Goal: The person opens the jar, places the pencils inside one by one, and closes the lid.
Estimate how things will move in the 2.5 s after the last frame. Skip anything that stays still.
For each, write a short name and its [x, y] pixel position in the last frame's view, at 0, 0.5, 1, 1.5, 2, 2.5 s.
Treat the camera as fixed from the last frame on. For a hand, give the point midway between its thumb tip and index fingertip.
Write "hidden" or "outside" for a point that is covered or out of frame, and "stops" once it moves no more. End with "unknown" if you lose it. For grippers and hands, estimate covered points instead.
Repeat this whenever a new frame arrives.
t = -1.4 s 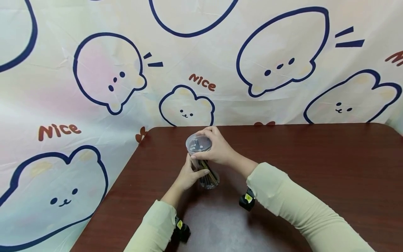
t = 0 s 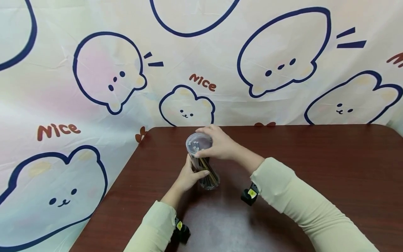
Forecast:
right hand: [191, 142] [191, 140] [199, 139] [193, 142] stops

